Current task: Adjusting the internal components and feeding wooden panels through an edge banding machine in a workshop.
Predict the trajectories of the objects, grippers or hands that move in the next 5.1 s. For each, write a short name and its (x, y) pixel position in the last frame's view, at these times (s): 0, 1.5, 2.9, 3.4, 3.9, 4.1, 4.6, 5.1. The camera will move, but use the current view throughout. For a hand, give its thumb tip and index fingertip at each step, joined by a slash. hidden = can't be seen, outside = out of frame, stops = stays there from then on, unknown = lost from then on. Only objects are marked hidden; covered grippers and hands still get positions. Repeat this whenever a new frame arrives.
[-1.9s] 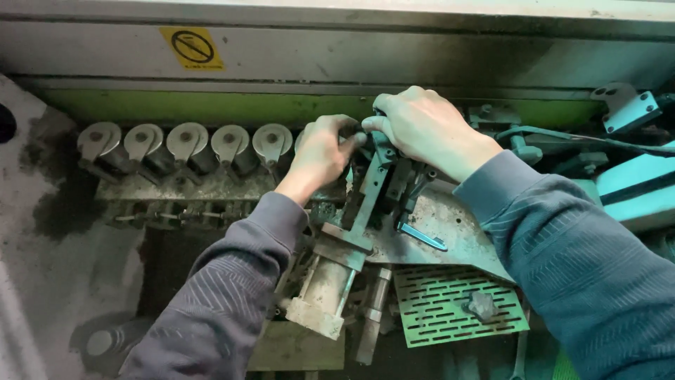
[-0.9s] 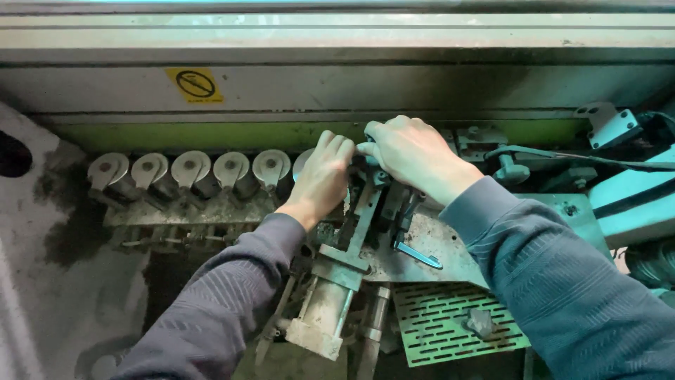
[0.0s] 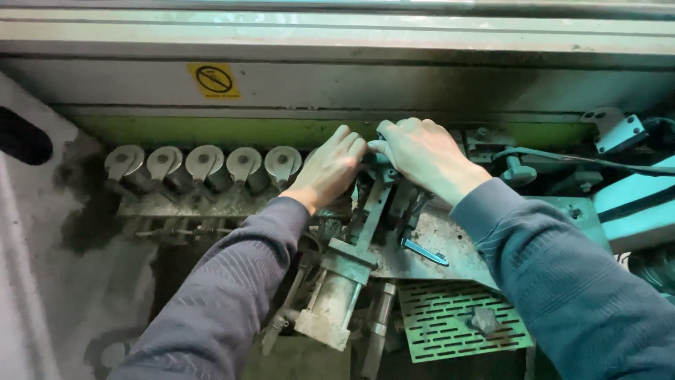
pale edge banding strip: hidden (519, 241) (533, 243) (530, 239) stops
left hand: (361, 161)/(357, 155) (341, 336)/(342, 335) (456, 233)/(453, 256) (470, 243)/(461, 265) (452, 225)/(443, 251) (451, 230)/(444, 255) (463, 237)/(457, 258) (453, 255)/(467, 264)
right hand: (377, 146)/(386, 136) (531, 250)/(533, 241) (537, 250)/(537, 241) (542, 248)/(539, 240) stops

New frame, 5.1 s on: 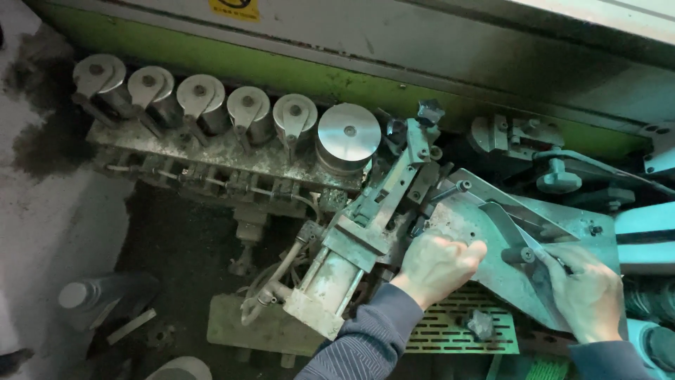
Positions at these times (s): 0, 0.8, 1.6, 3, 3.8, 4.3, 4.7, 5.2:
large black star knob: (430, 111) (430, 111) (430, 111) (422, 106) stops
small dark star knob: (397, 129) (397, 129) (397, 129) (386, 123) (383, 118) stops
left hand: (451, 249)/(464, 261) (461, 241)/(466, 258) (479, 235)/(473, 240) (386, 142)/(377, 124) (385, 128)/(384, 119) (386, 128)/(383, 118) (387, 127)/(383, 118) (389, 127)/(384, 109)
right hand: (542, 256)/(544, 251) (544, 256)/(544, 248) (541, 184)/(541, 175) (410, 119)/(413, 101) (409, 119)/(407, 95) (406, 122)/(407, 97) (406, 116)/(410, 96) (398, 118)/(419, 108)

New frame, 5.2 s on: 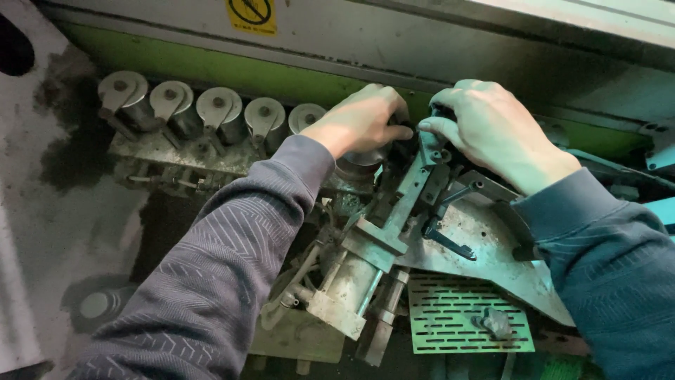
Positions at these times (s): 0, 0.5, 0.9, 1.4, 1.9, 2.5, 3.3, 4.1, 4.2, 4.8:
small dark star knob: (399, 123) (400, 127) (401, 126) (400, 127) (406, 132) (409, 134) (404, 129) hidden hidden hidden
pale edge banding strip: (563, 248) (563, 248) (563, 248) (563, 248) (563, 248) (563, 248) (549, 250) stops
left hand: (411, 134)/(403, 117) (410, 131)/(402, 125) (411, 131)/(399, 126) (410, 131)/(402, 124) (397, 142)/(404, 122) (390, 127)/(393, 137) (404, 143)/(400, 116) (440, 133)/(433, 116) (443, 134)/(436, 119) (438, 132)/(435, 124)
right hand: (421, 125)/(440, 115) (429, 124)/(433, 107) (431, 121)/(434, 105) (431, 120)/(435, 106) (426, 132)/(438, 99) (542, 209)/(553, 192) (558, 261)/(560, 258) stops

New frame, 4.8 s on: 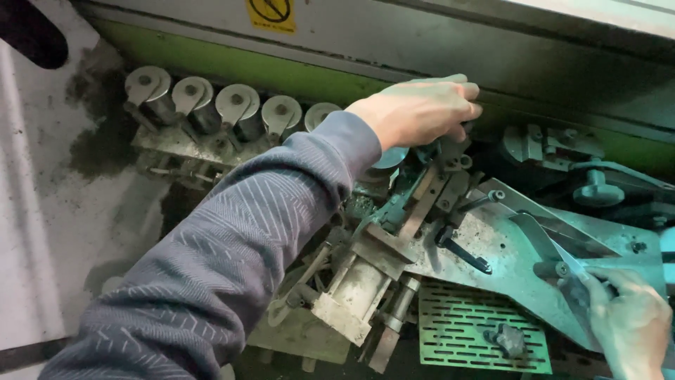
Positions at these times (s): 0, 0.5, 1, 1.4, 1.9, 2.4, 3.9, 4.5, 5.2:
pale edge banding strip: (573, 264) (578, 267) hidden hidden hidden hidden (583, 275) (582, 280) hidden
left hand: (456, 138)/(453, 129) (434, 156)/(419, 124) (433, 141)/(409, 133) (436, 139)/(410, 133) (435, 141)/(408, 134) (435, 142)/(412, 132) (432, 154)/(419, 115) (416, 124)/(398, 100) (420, 152)/(411, 137)
right hand: (587, 279)/(589, 276) (594, 278)/(604, 275) (462, 146)/(485, 103) (452, 131)/(461, 106) (449, 133)/(460, 104) (446, 134)/(463, 111) (576, 189)/(592, 176) (597, 299)/(607, 292) (520, 164)/(531, 149)

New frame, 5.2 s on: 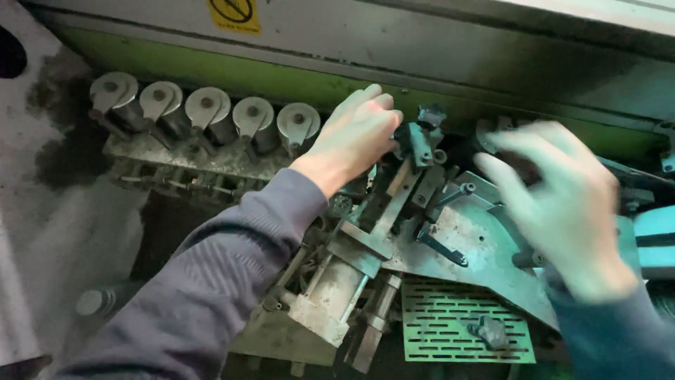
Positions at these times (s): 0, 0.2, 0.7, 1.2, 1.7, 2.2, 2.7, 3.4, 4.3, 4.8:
pale edge banding strip: hidden hidden hidden hidden hidden hidden hidden (562, 279) (564, 260) (556, 266)
left hand: (391, 150)/(381, 135) (389, 136)/(376, 137) (395, 145)/(379, 139) (395, 146)/(383, 138) (397, 147)/(382, 137) (389, 136)/(391, 126) (393, 128)/(393, 141) (397, 143)/(388, 129) (394, 205)/(394, 179) (466, 232)/(452, 260)
right hand: (483, 157)/(492, 142) (409, 129)/(423, 100) (419, 123)/(419, 101) (421, 121)/(423, 99) (419, 124)/(424, 104) (422, 125)/(427, 105) (424, 122)/(428, 101) (584, 314)/(595, 293) (592, 290)/(599, 284) (577, 288)/(581, 279)

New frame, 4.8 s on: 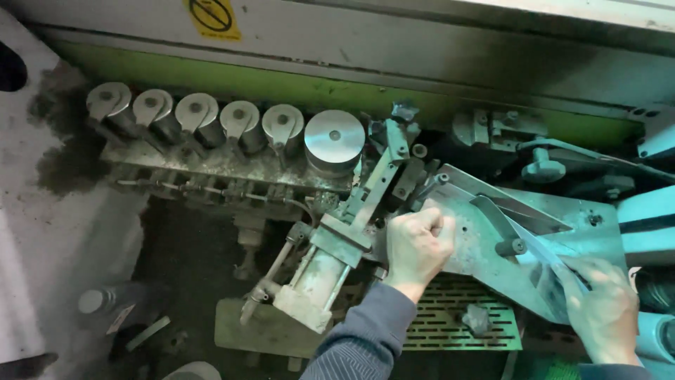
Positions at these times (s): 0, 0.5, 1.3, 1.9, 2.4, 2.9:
left hand: (441, 217)/(428, 244) (441, 224)/(433, 250) (443, 245)/(445, 263) (443, 247)/(446, 261) (470, 269)/(465, 264) (465, 355)/(463, 358)
right hand: (560, 271)/(565, 263) (550, 262)/(556, 254) (555, 261)/(559, 256) (571, 272)/(574, 261) (562, 264)/(563, 256) (559, 258)/(564, 253)

